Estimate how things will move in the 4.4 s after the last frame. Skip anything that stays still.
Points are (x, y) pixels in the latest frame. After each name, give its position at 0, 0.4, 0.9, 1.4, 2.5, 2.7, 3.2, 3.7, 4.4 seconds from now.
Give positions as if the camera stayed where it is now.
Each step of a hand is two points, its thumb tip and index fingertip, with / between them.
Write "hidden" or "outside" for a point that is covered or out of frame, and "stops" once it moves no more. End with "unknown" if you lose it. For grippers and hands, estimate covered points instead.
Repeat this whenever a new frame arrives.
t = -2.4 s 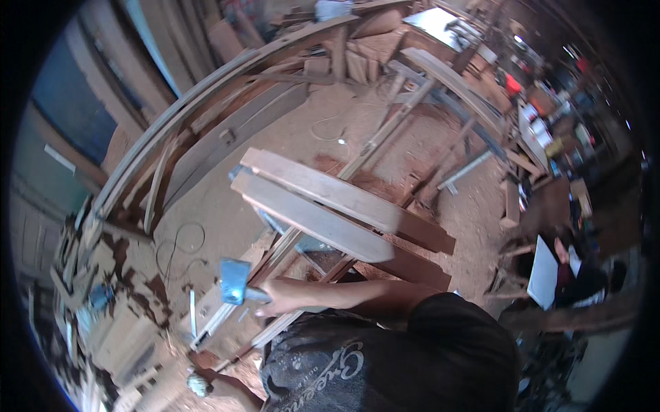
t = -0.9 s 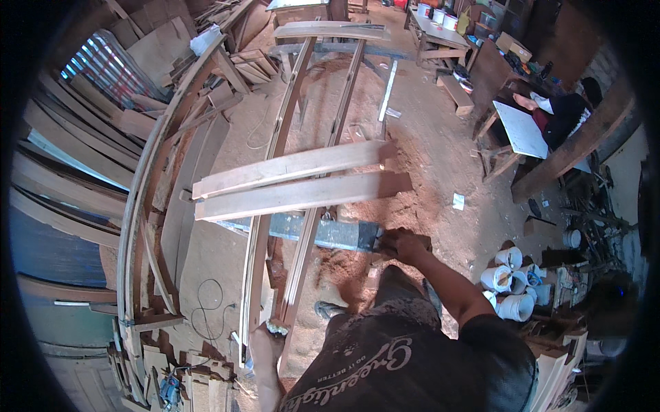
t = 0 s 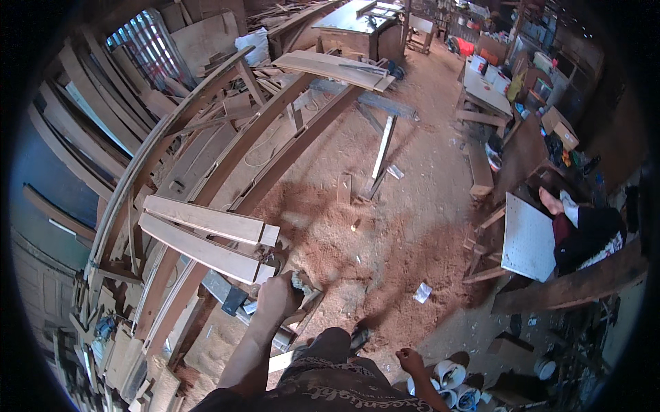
hatchet with a broad steel head and dark handle: (235, 302) (235, 302) (235, 302) (235, 302) (213, 316) (192, 210) (321, 93) (366, 77) (342, 96)
short chisel with a wide shiny blade and frayed handle: (297, 280) (242, 246) (200, 221) (198, 231) stops
long narrow chisel with a pale mushroomed handle end: (363, 69) (363, 69) (363, 69) (363, 69) (248, 169) (242, 175) (293, 97) (295, 89) (295, 102)
left hand: (295, 287)/(292, 279) (242, 256)/(235, 247) (206, 222)/(196, 221) (203, 243)/(182, 233) (235, 328)/(237, 338) (213, 242)/(206, 252) (300, 111)/(292, 95) (308, 97)/(303, 96) (314, 104)/(309, 108)
right hand: (396, 352)/(402, 351) (370, 298)/(373, 294) (366, 189)/(367, 187) (378, 80)/(382, 74) (276, 168)/(269, 168) (272, 178)/(263, 181) (313, 115)/(311, 120) (353, 93)/(352, 95) (337, 105)/(339, 106)

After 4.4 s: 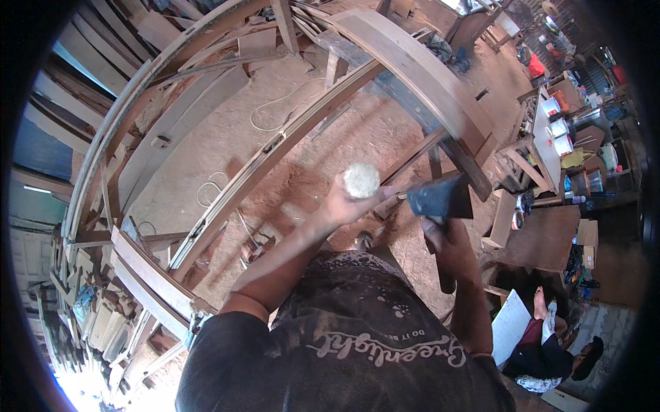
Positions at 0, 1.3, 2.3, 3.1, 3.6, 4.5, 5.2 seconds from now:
hatchet with a broad steel head and dark handle: (439, 203) (451, 199) (482, 203) (473, 217) (515, 267) (453, 104) (457, 109)
long narrow chisel with a pale mushroomed handle end: (361, 186) (356, 157) (362, 220) (364, 160) (365, 214) (370, 199) (382, 194)
left hand: (389, 193)/(377, 192) (383, 171)/(372, 168) (381, 226)/(377, 216) (391, 163)/(379, 172) (386, 216)/(379, 214) (385, 189)/(379, 194) (328, 240)/(319, 233)
right hand: (427, 223)/(426, 214) (441, 215)/(433, 225) (413, 242)/(418, 229) (467, 227)/(445, 238) (454, 260)/(442, 240) (435, 118)/(440, 103) (420, 146)/(405, 168)

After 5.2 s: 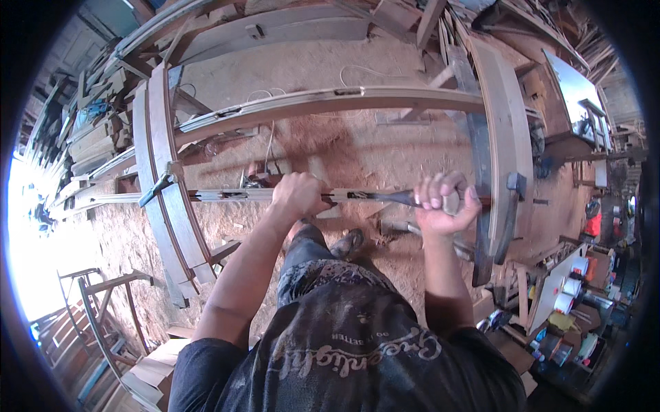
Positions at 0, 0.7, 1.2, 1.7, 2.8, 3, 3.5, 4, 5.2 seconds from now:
long narrow chisel with a pale mushroomed handle end: (406, 198) (409, 203) (417, 197) (435, 202) (416, 194) (423, 196) (407, 198) (423, 200) (397, 196)
left hand: (326, 205)/(323, 194) (314, 204)/(305, 183) (320, 199)/(307, 186) (319, 202)/(300, 191) (321, 199)/(307, 187) (318, 202)/(305, 188) stops
right hand: (469, 187)/(443, 194) (454, 191)/(443, 192) (465, 181)/(452, 182) (502, 202)/(487, 202) (485, 190)/(461, 189) (498, 194)/(475, 193) (470, 196)/(444, 193) (490, 198)/(463, 195) (455, 190)/(429, 190)

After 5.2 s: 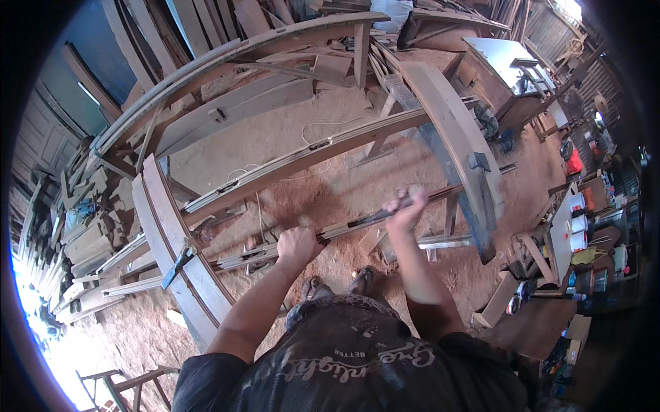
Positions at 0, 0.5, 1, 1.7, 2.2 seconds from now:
long narrow chisel with a pale mushroomed handle end: (388, 211) (413, 206) (352, 209) (309, 224) (395, 205)
right hand: (430, 187)/(410, 197) (472, 182)/(447, 188) (335, 203)/(343, 203) (297, 231)/(308, 213) (407, 195)/(402, 197)

